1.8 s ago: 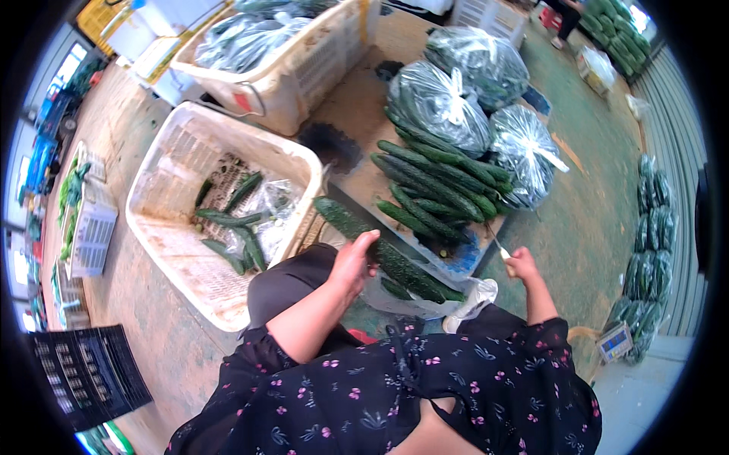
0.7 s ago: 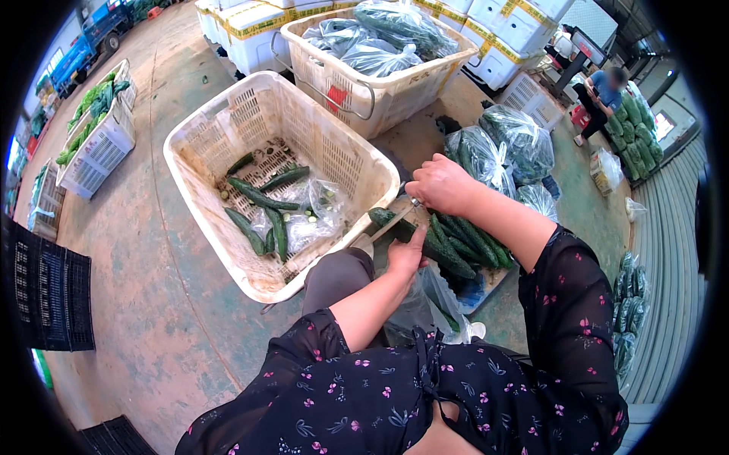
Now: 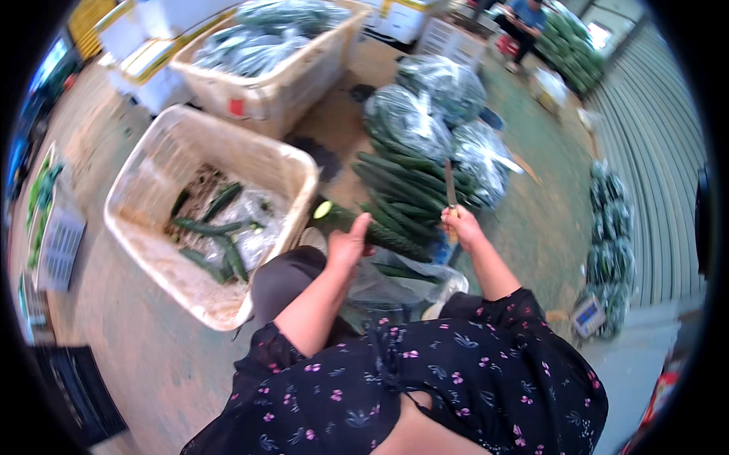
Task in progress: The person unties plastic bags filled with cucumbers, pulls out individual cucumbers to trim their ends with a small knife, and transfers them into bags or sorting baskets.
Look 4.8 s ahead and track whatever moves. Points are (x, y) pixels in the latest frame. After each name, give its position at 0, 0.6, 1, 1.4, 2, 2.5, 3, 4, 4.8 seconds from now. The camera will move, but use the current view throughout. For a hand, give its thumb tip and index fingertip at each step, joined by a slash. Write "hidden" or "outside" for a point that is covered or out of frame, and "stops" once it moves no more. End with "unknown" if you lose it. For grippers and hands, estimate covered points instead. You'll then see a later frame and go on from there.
small knife with pale handle: (451, 199) (448, 255) (445, 239) (447, 255) stops
open clear plastic bag: (404, 284) (416, 285) (415, 279) (412, 274) (404, 279) (414, 270) (412, 272) (403, 269) (415, 273)
large thick cucumber: (374, 232) (399, 255) (398, 259) (394, 248) (402, 234) (388, 287) hidden hidden hidden
bumpy dark cucumber: hidden hidden hidden hidden hidden (394, 208) (394, 208) (408, 215) (478, 230)
left hand: (366, 215)/(367, 228) (372, 216)/(384, 231) (372, 217)/(383, 232) (393, 226)/(390, 238) (399, 236)/(393, 238) (360, 219)/(377, 224) (385, 234)/(385, 236) (393, 245)/(393, 242) (386, 246)/(374, 231)
right hand: (443, 217)/(445, 214) (439, 259)/(447, 256) (435, 252)/(441, 254) (446, 247)/(456, 242) (410, 271)/(413, 253) (400, 302)/(400, 289) (404, 238)/(407, 226) (378, 232)/(385, 214) (497, 233)/(491, 222)

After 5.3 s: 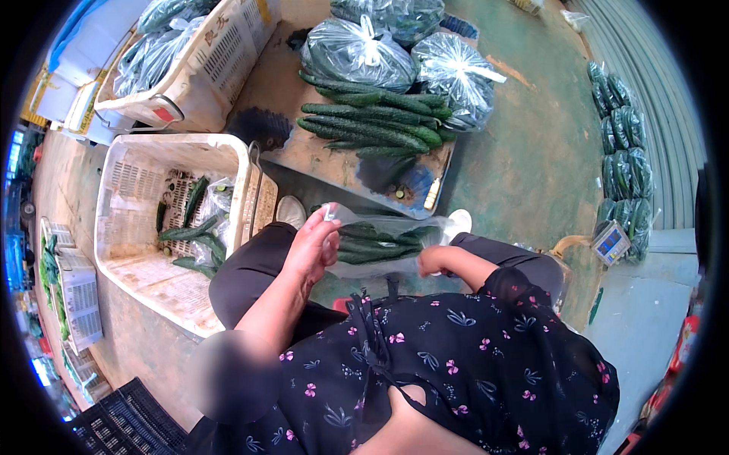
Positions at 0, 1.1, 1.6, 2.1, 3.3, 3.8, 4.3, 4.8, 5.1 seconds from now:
open clear plastic bag: (382, 242) (335, 224) (367, 248) (382, 246) (378, 241) (383, 248) (374, 260) (386, 248) (386, 249)
green cucumber: hidden (329, 213) (330, 191) (418, 232) hidden hidden hidden hidden hidden
cucumber with cut end: (399, 173) (399, 173) (399, 173) (399, 173) (394, 178) (407, 179) (380, 195) (330, 230) (330, 223)
left hand: (336, 221)/(336, 204) (351, 248)/(361, 244) (362, 255)/(368, 226) (336, 222)/(332, 195) (345, 222)/(353, 222) (338, 209)/(348, 211) (354, 215)/(355, 215) (332, 208)/(334, 221) (341, 211)/(333, 217)
right hand: (424, 276)/(428, 270) (349, 222)/(347, 219) (353, 219)/(350, 197) (417, 225)/(416, 209) (406, 170)/(413, 167) (445, 179)/(433, 177) (415, 208)/(401, 208) (423, 192)/(428, 178) (428, 200)/(434, 194)

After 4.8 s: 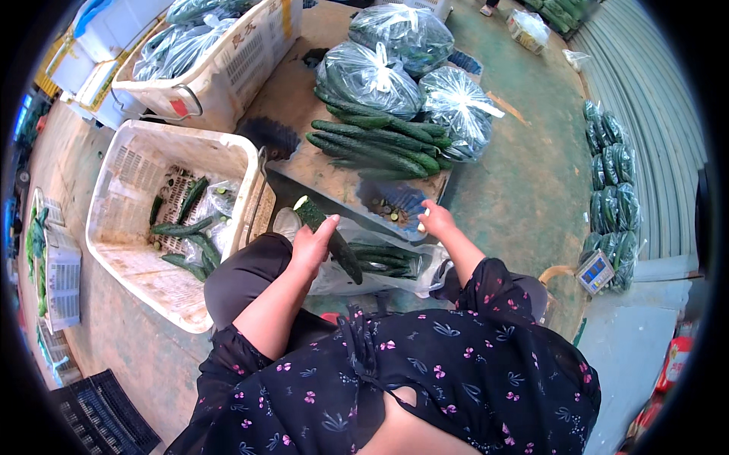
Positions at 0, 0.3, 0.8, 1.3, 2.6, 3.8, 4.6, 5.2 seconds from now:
small knife with pale handle: (425, 218) (434, 214) (460, 193) (270, 210) (406, 167) (443, 209) hidden hidden
open clear plastic bag: (382, 262) (382, 263) (370, 274) (361, 276) (368, 265) (380, 251) (376, 249) (371, 259)
cucumber with cut end: (330, 239) (330, 233) (326, 224) (309, 215) (367, 227) hidden hidden hidden
left hand: (335, 218)/(334, 232) (343, 222)/(333, 228) (327, 205)/(331, 218) (298, 192)/(305, 205) (327, 214)/(330, 206) (333, 221)/(330, 213) (330, 219)/(328, 212) (328, 215)/(328, 208)
right hand: (417, 216)/(423, 203) (421, 226)/(427, 220) (460, 194)/(457, 182) (306, 179)/(301, 168) (385, 211)/(391, 193) (436, 217)/(442, 220) (416, 172)/(418, 172) (417, 203)/(425, 178)

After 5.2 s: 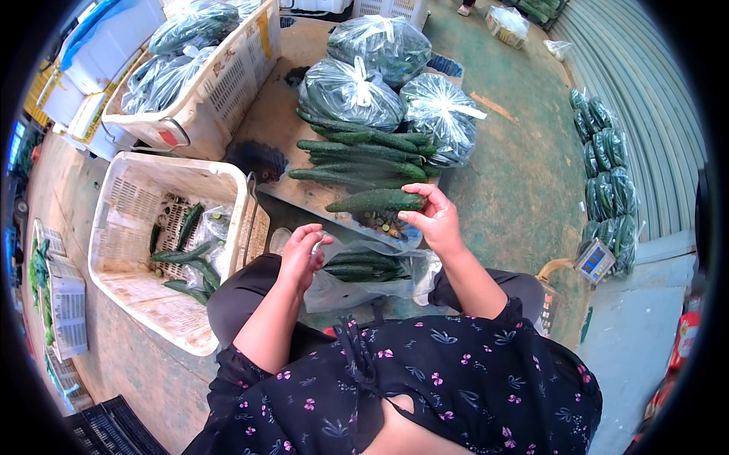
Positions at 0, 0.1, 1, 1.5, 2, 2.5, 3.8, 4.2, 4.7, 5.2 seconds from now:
open clear plastic bag: (364, 273) (362, 275) (352, 279) (365, 275) (363, 280) (362, 274) (353, 267) (356, 275) (350, 271) (361, 269)
tapered dark cucumber: (377, 201) (373, 206) (353, 227) (362, 278) (359, 285) (359, 278) hidden hidden hidden hidden
long green cucumber: hidden hidden (340, 187) (340, 187) (340, 187) (340, 187) (336, 151) (363, 200) (360, 251) (341, 257)
left hand: (319, 234)/(319, 227) (319, 229)/(320, 227) (303, 223)/(316, 221) (280, 238)/(297, 231) (284, 244)/(291, 235) (291, 237)/(294, 227) (316, 221)/(319, 213) (306, 220)/(312, 209) (296, 217)/(305, 206) (299, 225)/(309, 214)
right hand: (402, 215)/(408, 189) (398, 221)/(403, 195) (368, 279)/(362, 260) (446, 281)/(444, 259) (447, 292)/(445, 261) (445, 299)/(446, 267) (381, 166)/(379, 170) (366, 267)/(352, 249) (381, 279)/(373, 265) (366, 248)/(363, 245)

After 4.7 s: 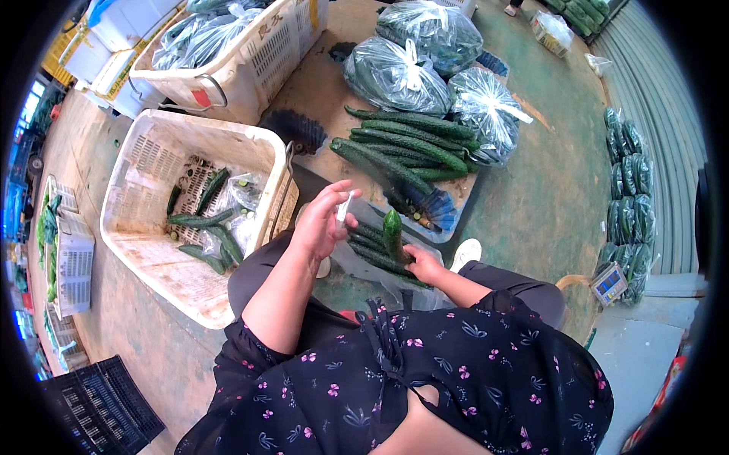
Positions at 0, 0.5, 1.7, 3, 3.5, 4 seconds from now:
open clear plastic bag: (387, 257) (400, 257) (399, 253) (399, 243) (397, 241) (397, 251)
pair of cucumbers: (379, 168) (379, 168) (434, 158) hidden hidden hidden
short cucumber with cut end: hidden hidden hidden (409, 175) (412, 186) (419, 197)
left hand: (340, 194)/(348, 183) (342, 203)/(352, 192) (354, 207)/(361, 194) (351, 208)/(359, 195) (353, 207)/(360, 194) (350, 199)/(356, 188)
right hand: (407, 268)/(401, 253) (402, 235)/(399, 231) (440, 188)/(412, 149) (424, 182)/(423, 174) (425, 193)/(423, 177) (422, 208)/(425, 186)

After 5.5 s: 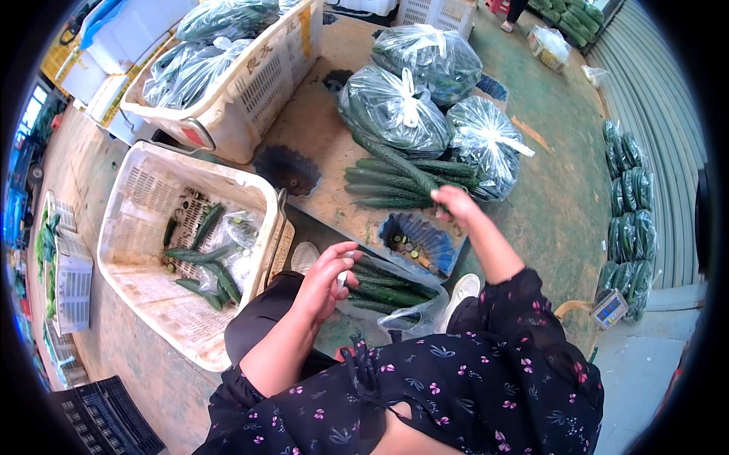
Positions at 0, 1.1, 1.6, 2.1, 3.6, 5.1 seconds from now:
pair of long cucumbers: (393, 172) (393, 172) (401, 175) (435, 179) hidden hidden
left hand: (348, 262)/(355, 246) (340, 258)/(350, 242) (347, 262)/(354, 245) (344, 256)/(351, 241) (346, 261)/(352, 245) (335, 256)/(346, 242)
right hand: (431, 192)/(432, 198) (429, 224)/(432, 203) (434, 199)/(433, 176) (425, 248)/(419, 223) (431, 217)/(430, 195) (419, 277)/(411, 268)

